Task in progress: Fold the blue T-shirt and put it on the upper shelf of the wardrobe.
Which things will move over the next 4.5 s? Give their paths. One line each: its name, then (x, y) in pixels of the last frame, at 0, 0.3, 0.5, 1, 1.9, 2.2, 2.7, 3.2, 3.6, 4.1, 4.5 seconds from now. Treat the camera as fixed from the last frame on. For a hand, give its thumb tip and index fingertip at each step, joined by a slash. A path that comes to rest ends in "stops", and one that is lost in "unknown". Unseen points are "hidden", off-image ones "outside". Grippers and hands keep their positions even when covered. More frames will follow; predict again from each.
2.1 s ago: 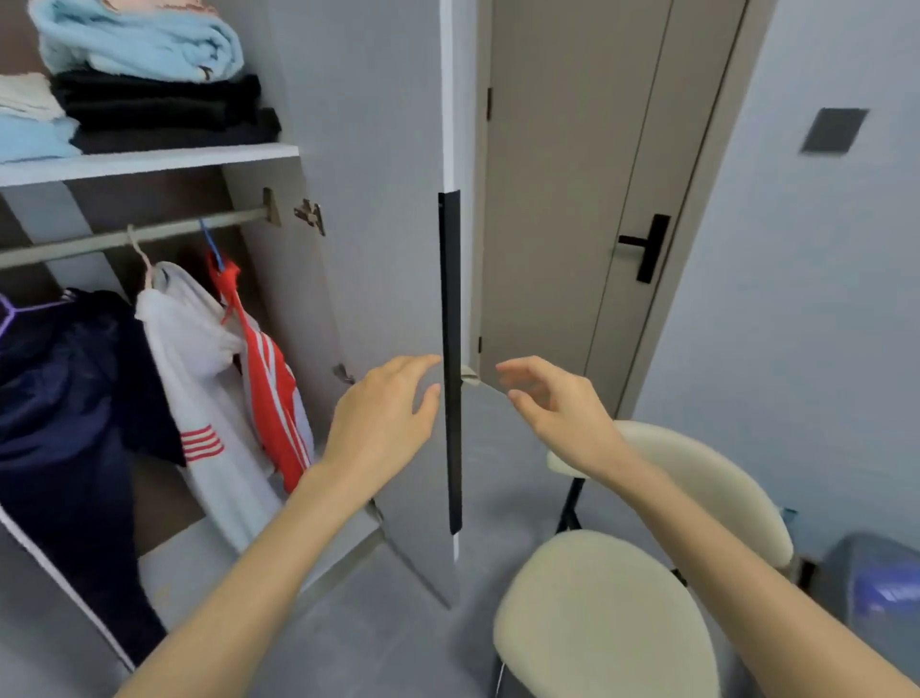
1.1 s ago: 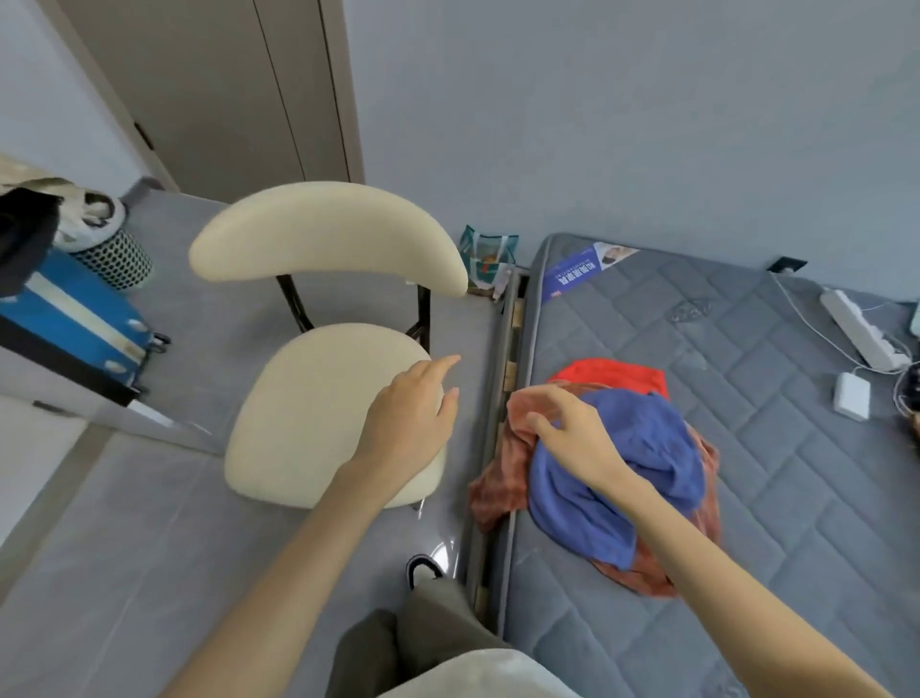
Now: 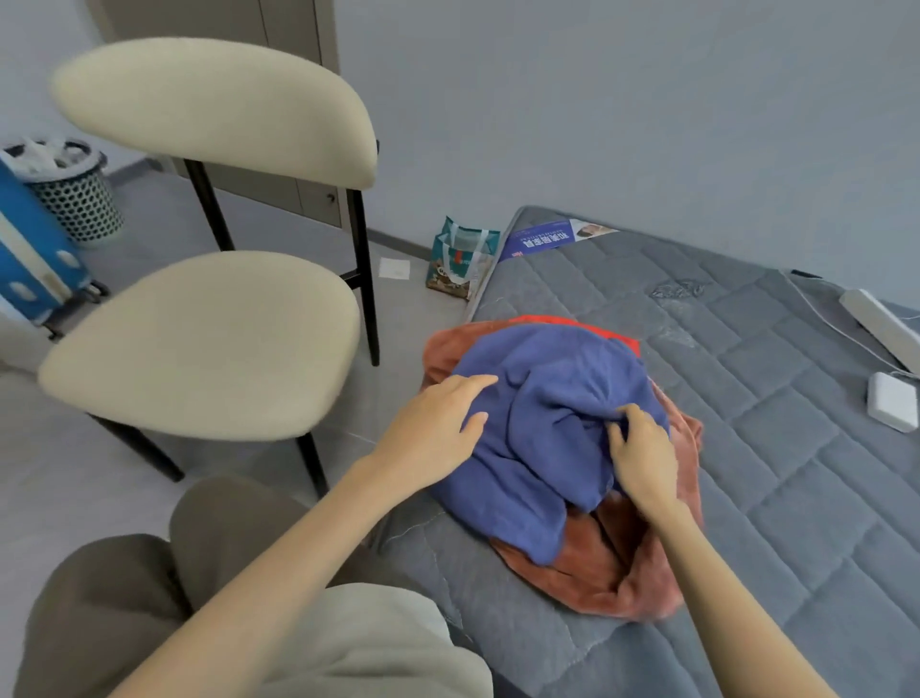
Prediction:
blue embroidered T-shirt: (546, 425) (533, 432) (502, 403) (1, 329) outside outside outside outside outside outside outside
left hand: (485, 408)/(496, 365) (485, 391)/(472, 296) (475, 367)/(416, 235) (17, 128)/outside outside outside outside outside outside outside outside
right hand: (612, 426)/(616, 422) (555, 301)/(543, 297) (452, 155)/(441, 161) outside outside (50, 56)/(31, 100) outside outside outside (165, 73)/(172, 68) outside

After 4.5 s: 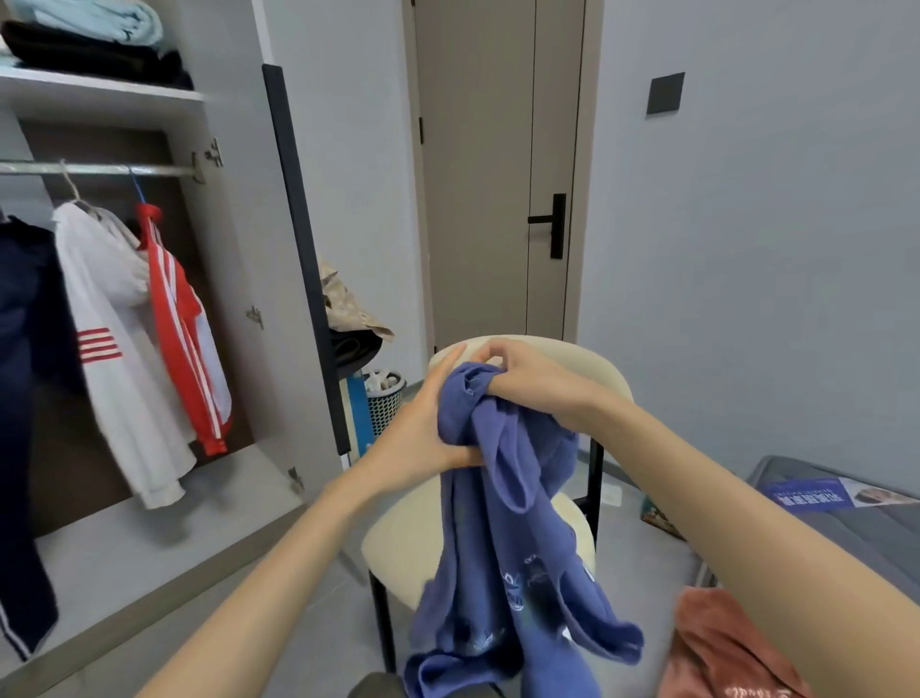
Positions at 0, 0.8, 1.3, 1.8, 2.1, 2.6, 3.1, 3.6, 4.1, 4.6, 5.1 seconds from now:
blue embroidered T-shirt: (503, 540) (450, 509) (499, 552) (469, 543) (431, 536) (428, 545) (413, 514) (448, 410) (482, 456) (505, 607) (490, 568)
right hand: (475, 380)/(469, 377) (490, 429)/(481, 434) (491, 423)/(463, 411) (502, 441)/(490, 401) (447, 529)/(457, 472) (511, 506)/(512, 495) (559, 356)/(536, 355) (647, 61)/(622, 62) (673, 78)/(668, 88) (586, 458)/(597, 471) (554, 461)/(553, 469)

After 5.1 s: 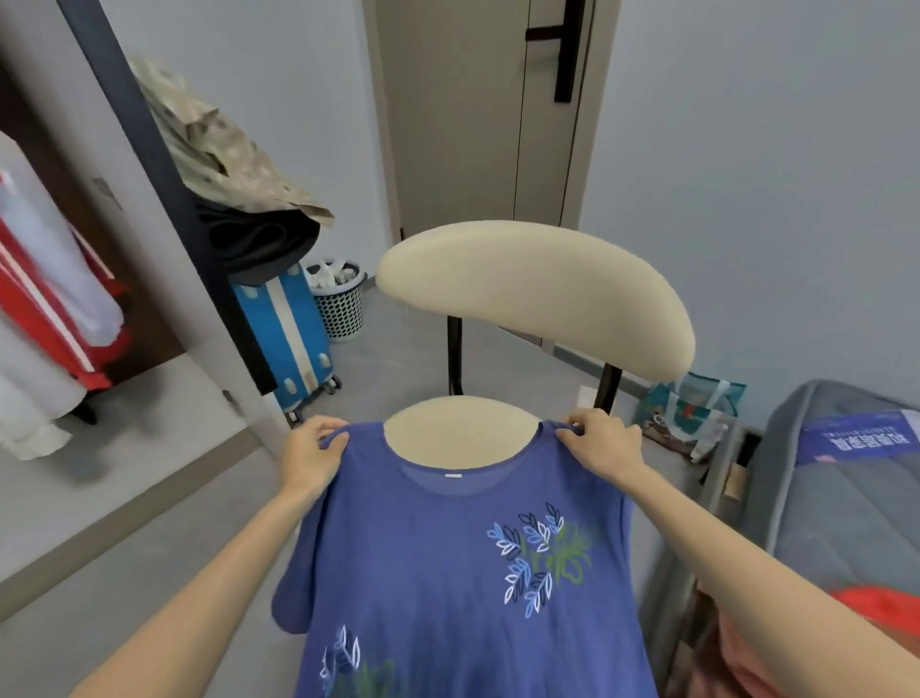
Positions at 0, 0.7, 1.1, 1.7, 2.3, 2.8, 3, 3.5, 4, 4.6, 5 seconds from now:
blue embroidered T-shirt: (467, 583) (459, 561) (457, 578) (463, 574) (458, 600) (437, 634) (435, 630) (436, 612) (442, 624) (445, 637) (433, 637)
left hand: (342, 433)/(346, 425) (414, 457)/(415, 433) (521, 526)/(516, 489) (529, 526)/(518, 490) (460, 540)/(467, 506) (319, 547)/(322, 519) (285, 552)/(277, 529) (299, 541)/(293, 546) (340, 510)/(356, 501) (330, 610)/(331, 594) (305, 599)/(302, 597)
right hand: (563, 422)/(559, 430) (560, 464)/(561, 446) (615, 510)/(630, 509) (624, 509)/(616, 520) (557, 492)/(552, 478) (479, 533)/(467, 532) (395, 540)/(382, 525) (373, 539)/(363, 515) (462, 487)/(451, 483) (388, 604)/(400, 539) (388, 508)/(376, 513)

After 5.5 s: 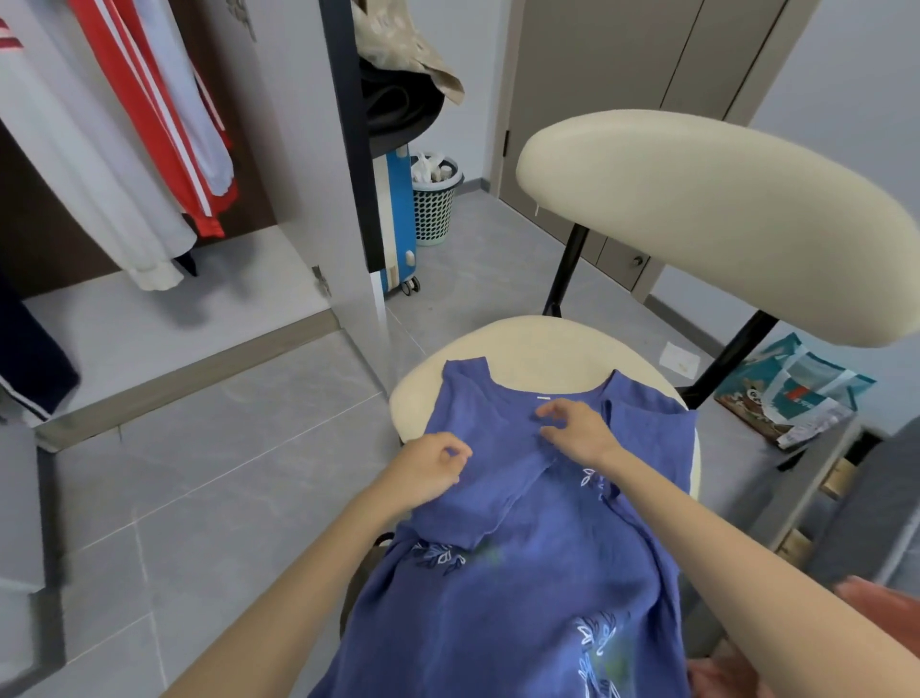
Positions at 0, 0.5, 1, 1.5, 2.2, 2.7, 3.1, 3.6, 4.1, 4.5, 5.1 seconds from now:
blue embroidered T-shirt: (532, 547) (538, 515) (542, 501) (538, 492) (536, 490) (544, 431) (548, 451) (538, 514) (539, 504) (534, 501) (533, 487)
left hand: (459, 454)/(469, 454) (496, 415)/(499, 402) (474, 383)/(464, 384) (469, 366)/(463, 346) (485, 402)/(458, 382) (499, 292)/(490, 288) (491, 328)/(494, 315) (450, 482)/(485, 470) (470, 390)/(468, 375) (440, 381)/(429, 360) (556, 417)/(535, 376)
right hand: (546, 431)/(537, 416) (630, 428)/(619, 401) (507, 430)/(515, 427) (531, 394)/(520, 389) (616, 422)/(640, 403) (650, 321)/(656, 323) (664, 350)/(667, 344) (672, 501)/(661, 472) (633, 441)/(634, 424) (599, 439)/(595, 413) (676, 401)/(672, 425)

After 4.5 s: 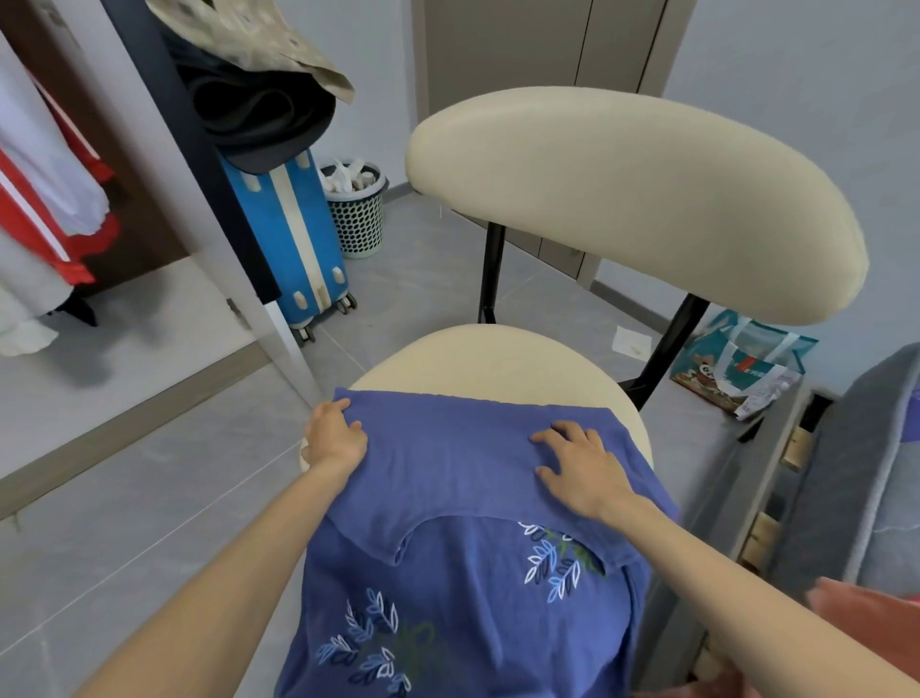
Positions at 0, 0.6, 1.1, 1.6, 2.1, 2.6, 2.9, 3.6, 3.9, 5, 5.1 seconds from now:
blue embroidered T-shirt: (474, 544) (473, 526) (476, 528) (473, 527) (475, 507) (477, 445) (491, 484) (485, 512) (489, 506) (523, 522) (522, 524)
left hand: (354, 420)/(341, 397) (489, 442)/(463, 397) (470, 444)/(462, 402) (404, 423)/(397, 386) (380, 375)/(371, 372) (355, 305)/(365, 302) (351, 437)/(365, 417) (430, 561)/(440, 541) (455, 493)/(471, 472) (486, 471)/(464, 447) (490, 477)/(475, 469)
right hand: (538, 461)/(533, 430) (617, 403)/(619, 428) (617, 414)/(622, 392) (541, 435)/(546, 400) (578, 381)/(579, 376) (599, 323)/(600, 317) (617, 420)/(620, 416) (621, 513)/(628, 492) (544, 541)/(545, 499) (580, 527)/(651, 524) (585, 526)/(649, 536)

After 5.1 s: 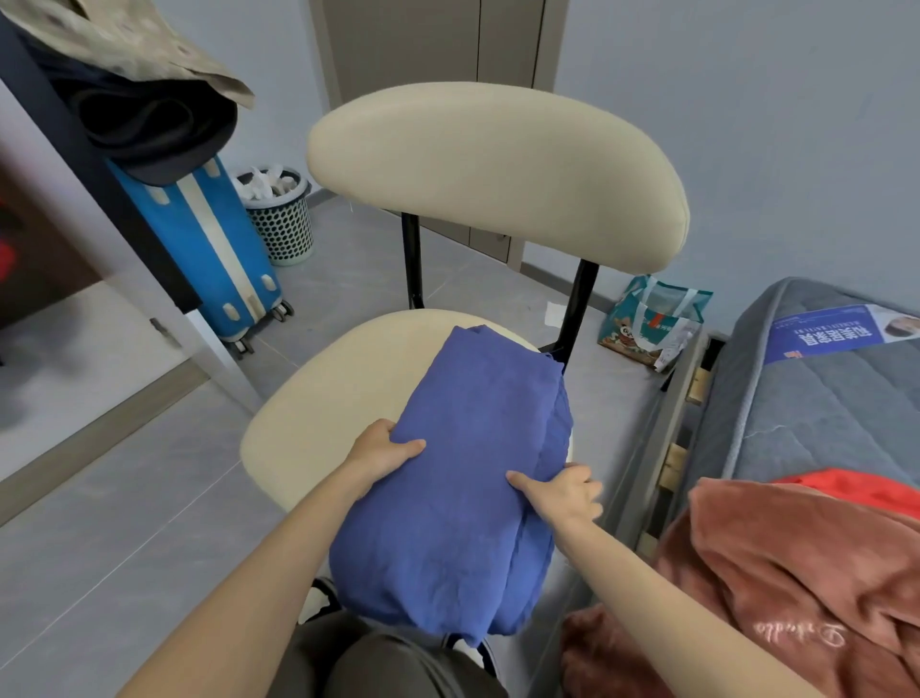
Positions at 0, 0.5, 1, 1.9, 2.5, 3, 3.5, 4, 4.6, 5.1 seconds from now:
blue embroidered T-shirt: (457, 479) (454, 478) (460, 471) (462, 488) (447, 477) (453, 496) (458, 489) (451, 490) (293, 381) outside
left hand: (422, 443)/(411, 439) (422, 440)/(411, 439) (400, 413)/(402, 374) (385, 393)/(367, 394) (391, 510)/(377, 498) (423, 457)/(427, 448) (427, 480)/(405, 444) (416, 486)/(373, 455) (213, 369)/(198, 347) unknown
right hand: (510, 471)/(568, 472) (509, 464)/(515, 479) (537, 406)/(564, 336) (513, 388)/(526, 379) (521, 474)/(522, 461) (485, 449)/(483, 440) (481, 493)/(483, 438) (474, 464)/(510, 432) (339, 340)/(362, 314) outside

